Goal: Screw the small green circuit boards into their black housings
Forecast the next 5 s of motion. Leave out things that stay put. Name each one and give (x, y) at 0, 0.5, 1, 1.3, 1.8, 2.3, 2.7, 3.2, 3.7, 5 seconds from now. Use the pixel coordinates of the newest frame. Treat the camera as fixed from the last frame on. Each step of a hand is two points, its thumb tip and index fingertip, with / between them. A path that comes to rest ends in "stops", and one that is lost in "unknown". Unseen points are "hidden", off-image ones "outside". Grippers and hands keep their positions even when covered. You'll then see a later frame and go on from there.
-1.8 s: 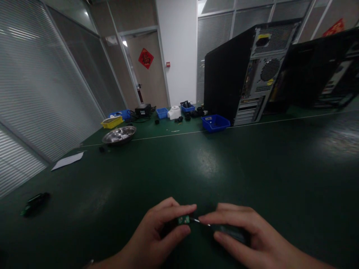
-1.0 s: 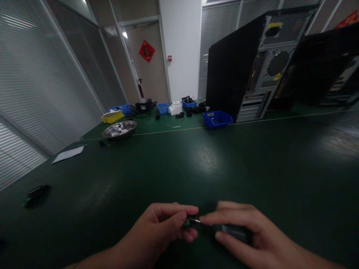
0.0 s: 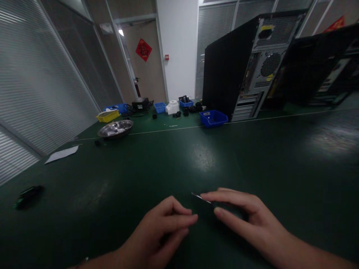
green-handled screwdriver: (216, 205) (222, 208) outside outside (192, 257) (205, 204) (203, 258) (195, 264) (195, 249) (202, 225)
black plastic housing: (183, 206) (179, 200) (175, 195) (170, 192) (172, 199) (178, 218) (181, 227) (180, 229) (176, 215) hidden
small green circuit board: (181, 231) (178, 246) (175, 263) hidden hidden hidden (183, 232) (182, 229) (176, 217) hidden
left hand: (190, 230)/(203, 222) (187, 245)/(214, 237) (182, 197)/(186, 190) (179, 197)/(179, 188) (179, 201)/(178, 193) (184, 220)/(185, 215) (184, 222)/(191, 211) (185, 229)/(192, 211) (178, 214)/(187, 197) (70, 147)/(73, 147)
right hand: (213, 211)/(201, 200) (215, 211)/(201, 199) outside/(194, 261) outside (192, 264)/(183, 262) (193, 208)/(192, 210) (206, 255)/(188, 245) (202, 255)/(183, 247) (200, 252)/(180, 231) (198, 229)/(180, 226)

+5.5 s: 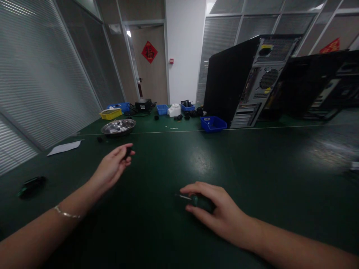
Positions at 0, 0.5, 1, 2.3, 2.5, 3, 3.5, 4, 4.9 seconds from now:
green-handled screwdriver: (199, 202) (194, 193) (193, 197) stops
black plastic housing: (128, 152) (166, 189) (168, 184) (170, 187) stops
left hand: (127, 152)/(132, 146) (167, 185)/(174, 179) (167, 182)/(171, 181) (169, 186)/(174, 182) (169, 187)/(174, 184) (169, 188)/(174, 182) (168, 187)/(172, 181) (169, 188)/(172, 184) (170, 185)/(170, 182)
right hand: (190, 210)/(180, 195) (189, 199)/(179, 185) (187, 200)/(174, 187) (187, 204)/(173, 189) stops

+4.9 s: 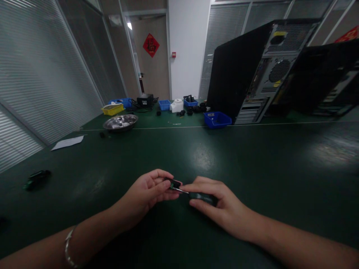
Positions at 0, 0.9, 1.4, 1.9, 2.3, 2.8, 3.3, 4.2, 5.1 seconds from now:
green-handled screwdriver: (198, 197) (199, 193) (199, 194) (198, 195) (200, 195) (199, 196) (202, 189) (194, 239) (200, 198)
black plastic housing: (174, 183) (169, 178) (169, 182) (174, 185) (174, 187) (174, 184) (180, 226) (172, 190) (176, 201)
small green circuit board: (172, 185) (168, 179) (171, 184) (172, 187) (171, 188) (171, 186) hidden hidden (183, 203)
left hand: (174, 182)/(173, 178) (169, 180)/(177, 171) (172, 184)/(179, 180) (174, 183)/(178, 182) (173, 185)/(178, 183) (174, 182)/(179, 181) (186, 243)/(190, 225) (177, 199)/(180, 191) (188, 215)/(189, 198)
right hand: (191, 201)/(178, 188) (192, 196)/(180, 183) (191, 197)/(179, 185) (191, 199)/(178, 186) (191, 201)/(178, 187) (191, 201)/(178, 188) (195, 193)/(184, 181) (192, 245)/(182, 244) (187, 206)/(187, 208)

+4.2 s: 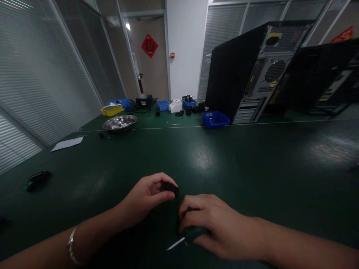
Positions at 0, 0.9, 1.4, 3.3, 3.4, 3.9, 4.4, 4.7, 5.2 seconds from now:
green-handled screwdriver: (191, 235) (197, 195) (197, 194) (197, 198) (197, 196) (197, 193) (196, 195) stops
black plastic housing: (170, 188) (174, 198) (176, 199) hidden hidden hidden hidden hidden hidden
black housing with green circuit board: hidden hidden hidden hidden (129, 147) (169, 178) (166, 183) (167, 185) (172, 187)
left hand: (175, 197)/(178, 189) (186, 212)/(187, 195) (185, 213)/(186, 200) unknown
right hand: (190, 240)/(181, 239) (185, 203)/(185, 205) (183, 205)/(186, 204) (185, 207)/(183, 205) (185, 206)/(181, 193) (190, 194)/(178, 180) (188, 198)/(175, 183) stops

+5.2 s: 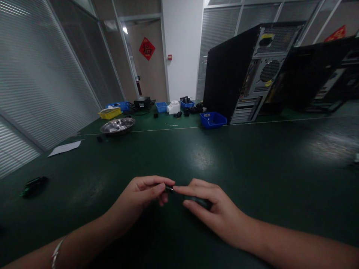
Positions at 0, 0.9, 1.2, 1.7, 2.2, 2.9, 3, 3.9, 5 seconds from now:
black housing with green circuit board: (168, 189) (161, 179) (159, 178) (167, 183) (163, 183) (168, 185) (167, 185) (168, 187) (162, 177)
left hand: (168, 186)/(175, 185) (164, 177)/(159, 173) (163, 176)/(160, 169) (169, 187)/(171, 179) (168, 189)/(174, 179) (166, 184)/(172, 180) (166, 184)/(172, 180) (168, 184)/(173, 182) (159, 170)/(160, 165)

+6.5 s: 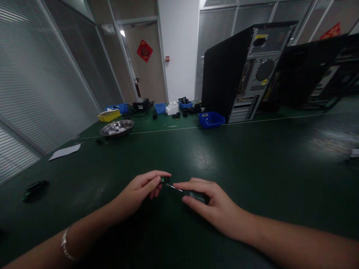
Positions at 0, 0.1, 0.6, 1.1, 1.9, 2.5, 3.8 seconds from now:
black housing with green circuit board: (165, 180) (168, 186) (166, 181) (167, 186) (166, 187) (159, 173) (163, 184)
left hand: (162, 176)/(169, 176) (167, 182)/(175, 183) (162, 177)/(172, 180) (164, 181)/(174, 184) (164, 183)/(174, 185) (163, 176)/(165, 171) (165, 189)/(171, 181)

